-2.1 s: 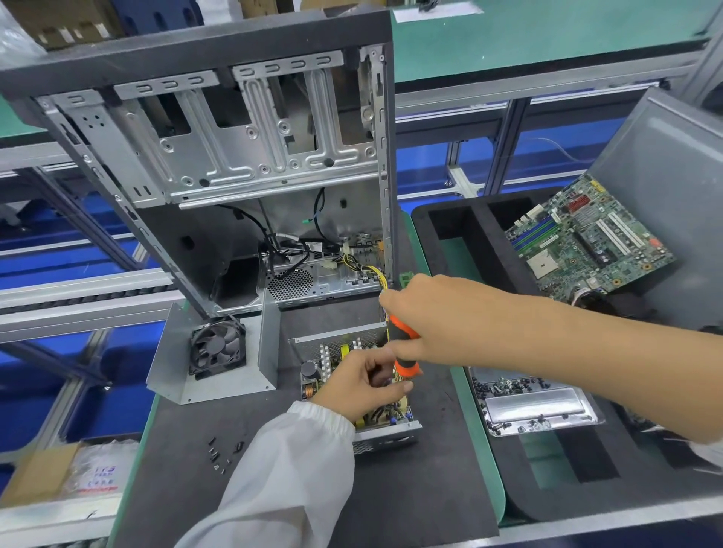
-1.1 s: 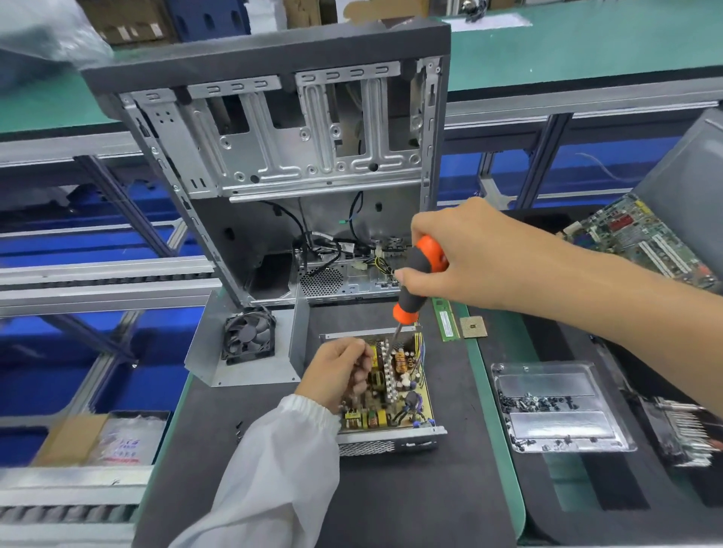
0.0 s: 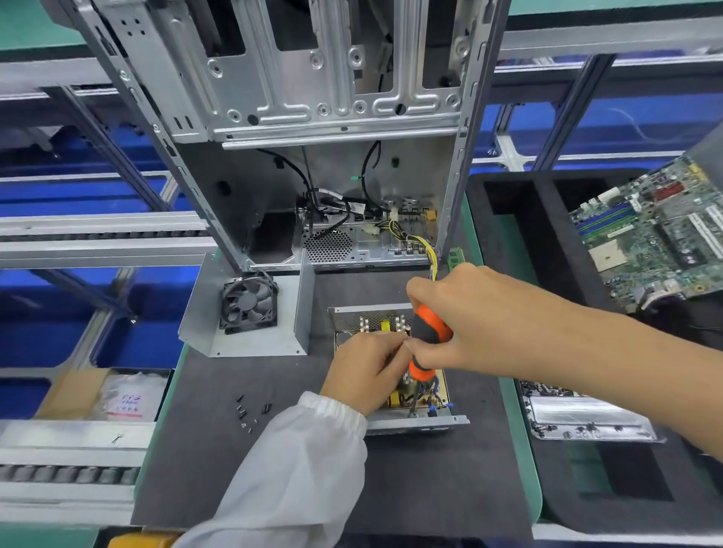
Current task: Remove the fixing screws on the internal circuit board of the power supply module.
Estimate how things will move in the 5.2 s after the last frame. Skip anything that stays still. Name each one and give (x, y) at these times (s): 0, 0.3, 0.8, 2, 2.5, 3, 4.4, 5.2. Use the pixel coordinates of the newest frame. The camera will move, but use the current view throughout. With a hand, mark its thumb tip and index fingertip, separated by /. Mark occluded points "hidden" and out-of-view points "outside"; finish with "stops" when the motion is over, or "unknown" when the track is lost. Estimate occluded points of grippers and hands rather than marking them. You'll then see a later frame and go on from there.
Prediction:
orange and black screwdriver: (425, 348) (425, 352) (423, 361) (423, 373) (424, 374) (424, 374) (426, 364) (428, 380)
power supply circuit board with wires: (398, 386) (398, 388) (398, 391) (399, 393) (390, 370) (381, 347) (387, 338) (398, 379)
left hand: (405, 349)/(394, 375) (408, 349)/(394, 373) (407, 362)/(408, 384) (410, 358)/(405, 386) unknown
right hand: (404, 341)/(433, 318) (403, 346)/(431, 321) (394, 357)/(427, 326) (405, 374)/(417, 343) unknown

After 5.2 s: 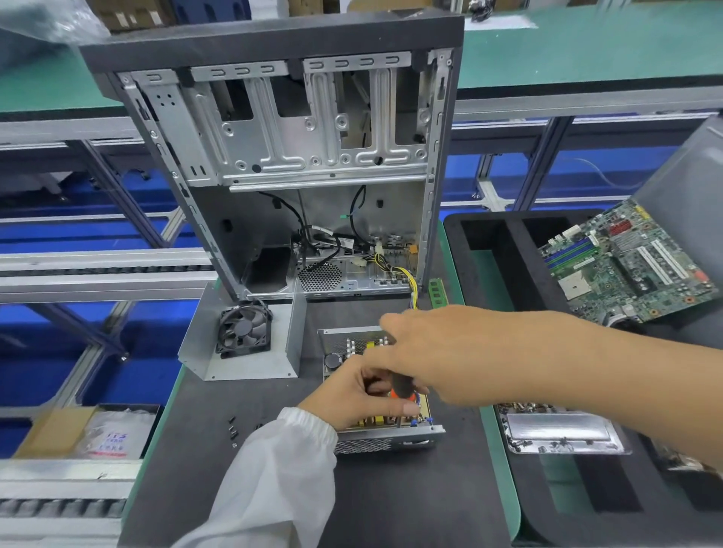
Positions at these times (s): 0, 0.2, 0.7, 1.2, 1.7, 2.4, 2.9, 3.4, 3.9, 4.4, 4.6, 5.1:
orange and black screwdriver: (402, 385) (398, 369) (401, 379) (406, 387) (399, 383) (396, 377) (400, 374) (401, 314) (417, 302) (447, 297) (484, 303) (467, 325)
power supply circuit board with wires: (378, 390) (375, 394) (378, 410) (379, 402) (377, 405) (378, 403) (374, 404) (373, 378) (373, 378) (373, 378) (373, 378) (404, 385)
left hand: (424, 406)/(422, 390) (422, 406)/(426, 393) (421, 404)/(430, 378) (428, 403)/(431, 384) (423, 404)/(420, 393) (417, 407)/(417, 399) (391, 394)/(395, 373) (331, 335)/(349, 372) (332, 344)/(339, 371) (366, 295)/(373, 323) (427, 298)/(389, 314) (429, 333)/(425, 337)
right hand: (409, 376)/(384, 365) (384, 390)/(398, 339) (378, 350)/(406, 336) (390, 353)/(403, 340) (401, 373)/(385, 355) (375, 368)/(398, 346) (379, 368)/(388, 344) (401, 281)/(415, 288) (422, 269)/(433, 284) (454, 262)/(468, 276) (492, 269)/(505, 290) (443, 291)/(459, 294)

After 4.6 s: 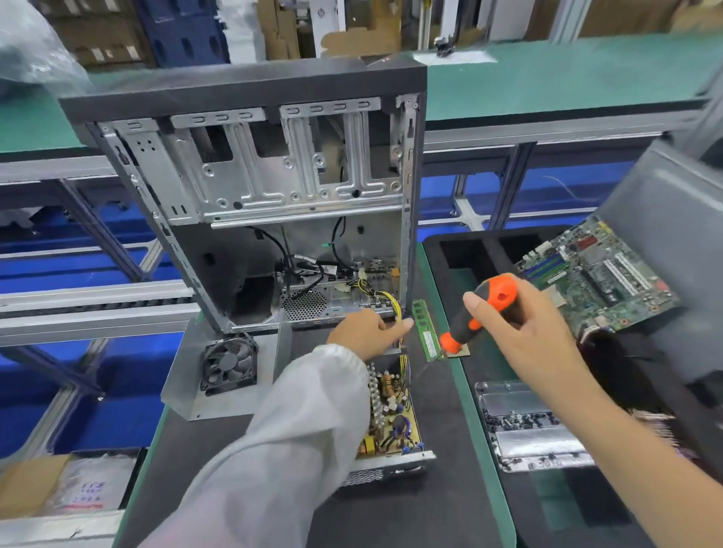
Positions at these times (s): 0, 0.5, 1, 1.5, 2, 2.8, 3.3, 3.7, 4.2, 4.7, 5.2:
orange and black screwdriver: (463, 328) (452, 346) (443, 361) (406, 359) (447, 327) (474, 332) (308, 399) (219, 453) (284, 471) (303, 513) (303, 513)
power supply circuit board with wires: (391, 415) (393, 413) (379, 411) (379, 411) (386, 419) (343, 425) (343, 425) (365, 402) (371, 400) stops
left hand: (411, 321)/(375, 340) (415, 356)/(411, 360) (393, 329)/(404, 346) (319, 313)/(323, 329) (406, 360)/(375, 355) (341, 351)/(340, 340) (295, 338)/(324, 358) (235, 419)/(219, 442) (288, 435)/(270, 455) (198, 436)/(228, 441) (251, 468)/(261, 461)
right hand: (468, 295)/(483, 313) (425, 314)/(442, 316) (406, 331)/(411, 327) (374, 360)/(375, 343) (432, 295)/(465, 317) (457, 305)/(480, 330) (314, 427)/(285, 395) (349, 411)/(341, 388) (356, 430)/(344, 414) (361, 437)/(346, 429) (365, 420)/(349, 412)

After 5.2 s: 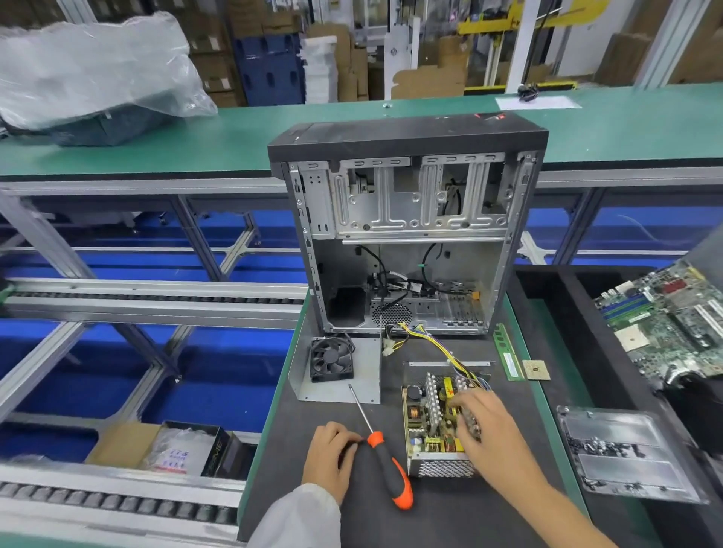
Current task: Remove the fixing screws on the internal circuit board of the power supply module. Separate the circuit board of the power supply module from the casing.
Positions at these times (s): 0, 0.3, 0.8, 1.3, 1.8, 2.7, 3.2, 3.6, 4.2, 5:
power supply circuit board with wires: (438, 418) (449, 418) (448, 419) (451, 414) (442, 408) (450, 409) (440, 402) (455, 398) (416, 357) (398, 301)
perforated metal power supply casing: (442, 461) (442, 461) (442, 461) (451, 462) (445, 458) (457, 454) (449, 452) (503, 428) (493, 418) (469, 369)
left hand: (349, 449)/(360, 444) (346, 434)/(358, 429) (440, 399)/(424, 402) (436, 382)/(427, 387) (430, 375)/(419, 376) (444, 384)/(433, 388) (438, 374)/(424, 378) (445, 376)/(434, 382) (409, 315)/(397, 323) (382, 279)/(371, 292)
right hand: (462, 419)/(448, 411) (484, 388)/(446, 384) (456, 406)/(476, 411) (463, 467)/(480, 459) (465, 466)/(488, 450) (486, 465)/(517, 438) (481, 469)/(502, 481) (533, 483)/(537, 481) (532, 488)/(534, 474) (432, 399)/(455, 421)

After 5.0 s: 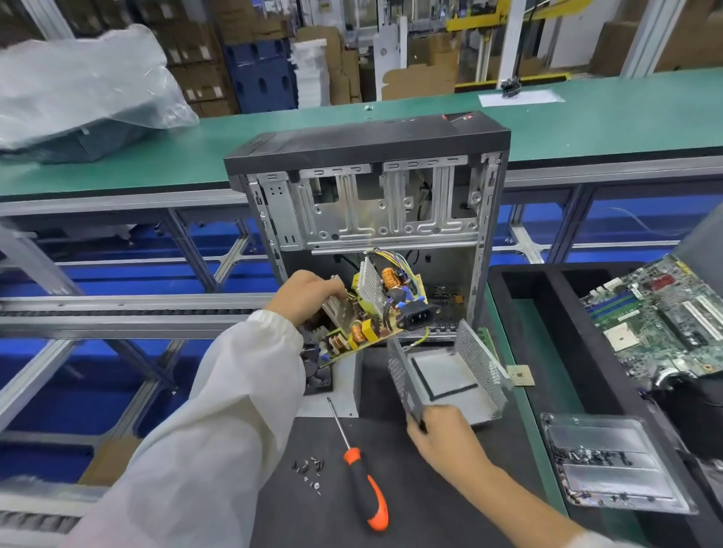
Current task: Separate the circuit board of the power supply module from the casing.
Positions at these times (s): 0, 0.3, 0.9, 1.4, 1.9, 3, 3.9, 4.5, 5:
orange and black screwdriver: (357, 470) (357, 470) (357, 470) (357, 470) (357, 470) (353, 464) (126, 478) outside outside
power supply circuit board with wires: (373, 311) (376, 317) (441, 410) (458, 464) (453, 472) (441, 454) stops
perforated metal power supply casing: (448, 379) (437, 376) (431, 365) stops
left hand: (348, 291)/(338, 305) (345, 298)/(328, 307) (421, 381)/(396, 391) (426, 438)/(404, 446) (423, 447)/(410, 454) (302, 426)/(303, 449) (164, 444)/(155, 455) outside outside
right hand: (408, 413)/(431, 436) (388, 413)/(390, 405) (436, 291)/(435, 312) (515, 328)/(497, 331) (478, 336)/(473, 343) (346, 466)/(364, 448) (214, 460)/(211, 451) outside outside

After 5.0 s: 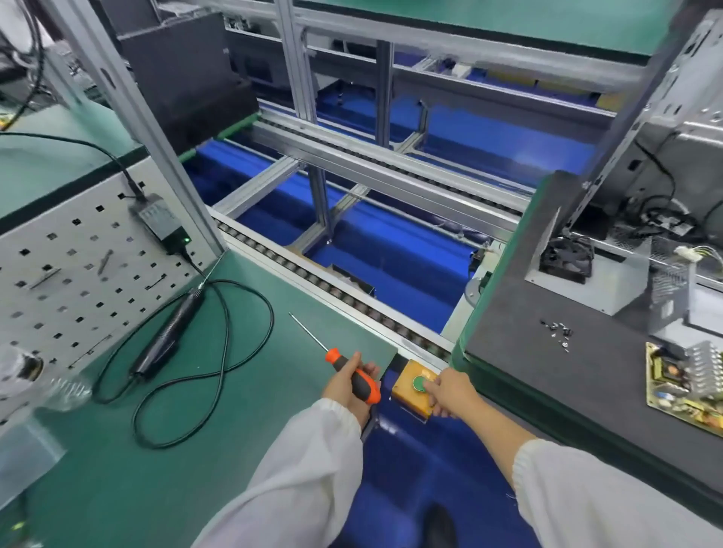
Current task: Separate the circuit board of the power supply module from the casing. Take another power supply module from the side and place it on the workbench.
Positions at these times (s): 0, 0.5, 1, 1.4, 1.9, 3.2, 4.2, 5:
orange and black screwdriver: (346, 369) (335, 380) (430, 337) (521, 310) (647, 276) outside outside outside
left hand: (362, 357)/(364, 360) (351, 361)/(354, 370) (462, 329)/(473, 339) (563, 298)/(580, 295) (658, 261)/outside outside outside outside
right hand: (424, 383)/(434, 407) (422, 380)/(422, 398) (435, 363)/(437, 351) (537, 325)/(539, 277) (659, 284)/(657, 245) outside outside outside

